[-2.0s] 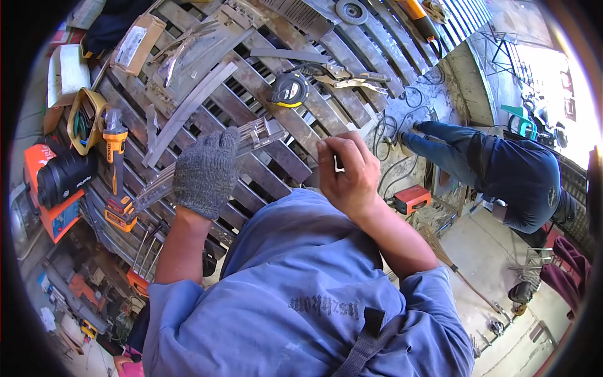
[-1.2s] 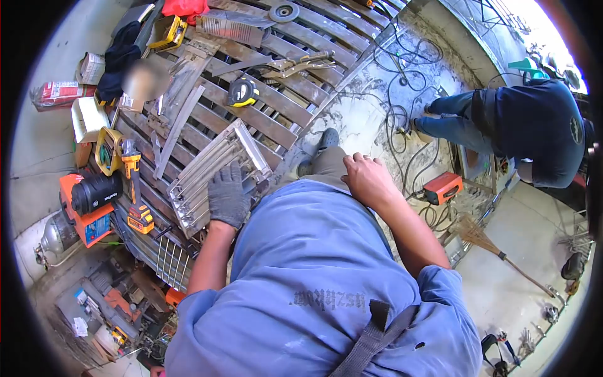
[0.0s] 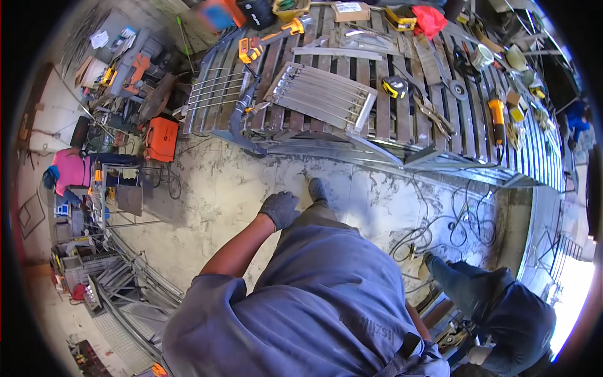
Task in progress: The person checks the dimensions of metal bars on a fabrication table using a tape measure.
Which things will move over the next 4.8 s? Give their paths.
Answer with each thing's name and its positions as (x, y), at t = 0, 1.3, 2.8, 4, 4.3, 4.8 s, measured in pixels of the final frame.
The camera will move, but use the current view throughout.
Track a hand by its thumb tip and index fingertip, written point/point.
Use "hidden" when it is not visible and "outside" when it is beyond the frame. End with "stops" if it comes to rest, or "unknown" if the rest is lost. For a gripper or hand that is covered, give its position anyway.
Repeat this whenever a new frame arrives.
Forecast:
steel louver frame with rods: (320, 97) (318, 89) (324, 72) (320, 63) stops
long flat metal strip: (337, 53) (337, 53) (337, 52) outside outside outside
left hand: (300, 213)/(295, 202) (315, 107)/(336, 88) (325, 85)/(335, 70) (328, 68)/(332, 66) (328, 69)/(333, 66) (330, 65)/(332, 68)
right hand: (390, 293)/(391, 299) (357, 183)/(365, 187) (373, 58)/(375, 53) outside outside outside

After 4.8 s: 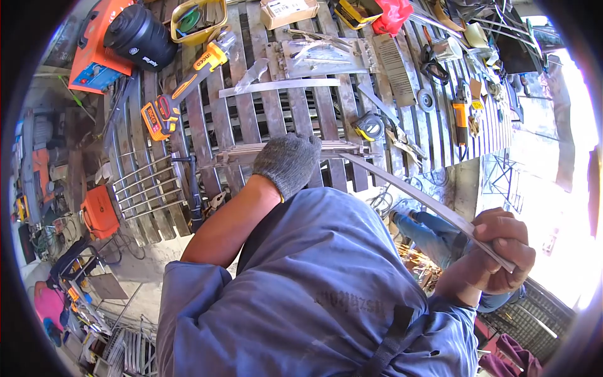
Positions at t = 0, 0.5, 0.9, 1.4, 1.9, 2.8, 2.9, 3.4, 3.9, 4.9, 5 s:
steel louver frame with rods: (287, 153) (287, 153) (286, 153) (287, 153) (288, 153) (303, 156) (303, 157) (293, 148) (296, 173) (307, 175) (306, 173)
long flat metal strip: (429, 202) (363, 167) (368, 160) (371, 161) (391, 172) (280, 97) stops
short flat metal strip: (379, 104) (379, 104) (379, 104) (379, 104) (379, 104) (379, 104) (369, 96) (386, 90) (403, 171) (342, 207) (335, 203)
left hand: (307, 155)/(307, 151) (307, 157)/(306, 150) (307, 156)/(305, 149) (308, 155)/(307, 148) (307, 156)/(306, 149) (304, 166)/(308, 150) (304, 168)/(308, 150) (304, 157)/(309, 138) (309, 187)/(310, 166) (319, 206)/(311, 179) (314, 205)/(311, 178)
right hand: (483, 272)/(501, 238) (393, 182)/(393, 176) (396, 171)/(393, 163) (398, 174)/(394, 162) (424, 188)/(432, 183) (343, 97)/(346, 94) (376, 102)/(375, 97) (391, 100)/(389, 96) (411, 188)/(415, 176) (355, 228)/(355, 214) (347, 224)/(348, 208)

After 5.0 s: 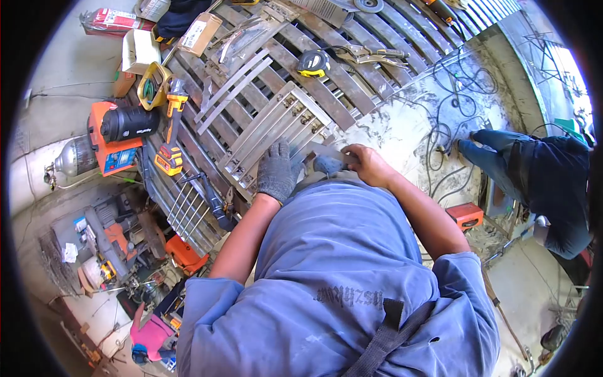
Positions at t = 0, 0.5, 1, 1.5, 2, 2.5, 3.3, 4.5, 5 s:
short flat metal strip: (333, 153) (323, 150) (325, 156) (323, 149) stops
left hand: (301, 164)/(283, 141) (294, 159)/(283, 143) (275, 112)/(271, 101) (275, 113)/(273, 108) (277, 113)/(272, 110) (274, 105)/(273, 102) (278, 106)/(276, 99) (277, 112)/(274, 99) (278, 111)/(275, 99)
right hand: (349, 169)/(343, 152) (328, 154)/(334, 155) (328, 155)/(331, 159) (325, 154)/(328, 161) (316, 153)/(321, 156) (318, 147)/(322, 154) stops

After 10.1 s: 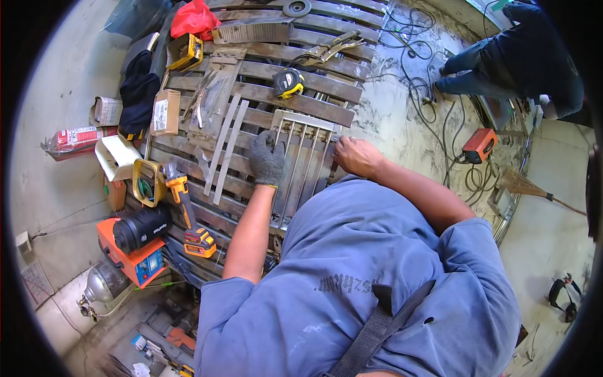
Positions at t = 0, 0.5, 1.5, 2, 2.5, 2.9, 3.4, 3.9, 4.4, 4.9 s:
left hand: (280, 143)/(270, 133) (279, 142)/(271, 133) (280, 142)/(271, 132) (280, 142)/(270, 133) (279, 142)/(270, 133) (279, 143)/(270, 133) (279, 142)/(271, 133) (278, 143)/(270, 134) (250, 115)/(240, 112) (219, 102)/(210, 93)

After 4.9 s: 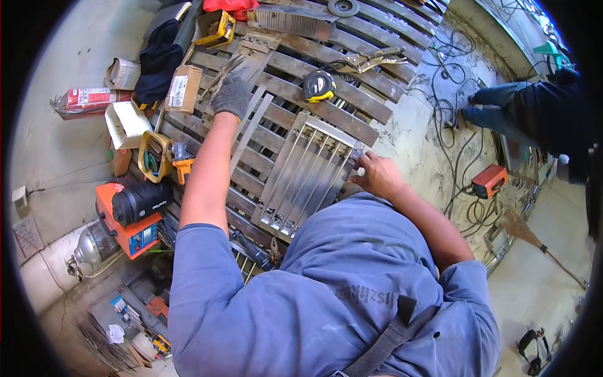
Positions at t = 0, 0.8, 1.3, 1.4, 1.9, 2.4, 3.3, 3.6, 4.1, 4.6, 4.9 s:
short flat metal strip: (353, 159) (357, 173) stops
thin metal rod: hidden (361, 183) (340, 170) (338, 170) (342, 168) (347, 169) (365, 177) (366, 178) (365, 174) stops
left hand: (241, 89)/(234, 78) (321, 169)/(323, 159) (322, 168)/(329, 156) (320, 167)/(329, 156) (322, 163)/(333, 150) (322, 154)/(323, 149) stops
right hand: (352, 178)/(362, 164) (370, 193)/(376, 190) (347, 177)/(352, 163) (346, 177)/(352, 166) (348, 178)/(355, 165) (354, 177)/(361, 166) (362, 183)/(366, 166) (372, 184)/(375, 179) (365, 176)/(366, 174) (359, 177)/(362, 174) (358, 175)/(360, 172)

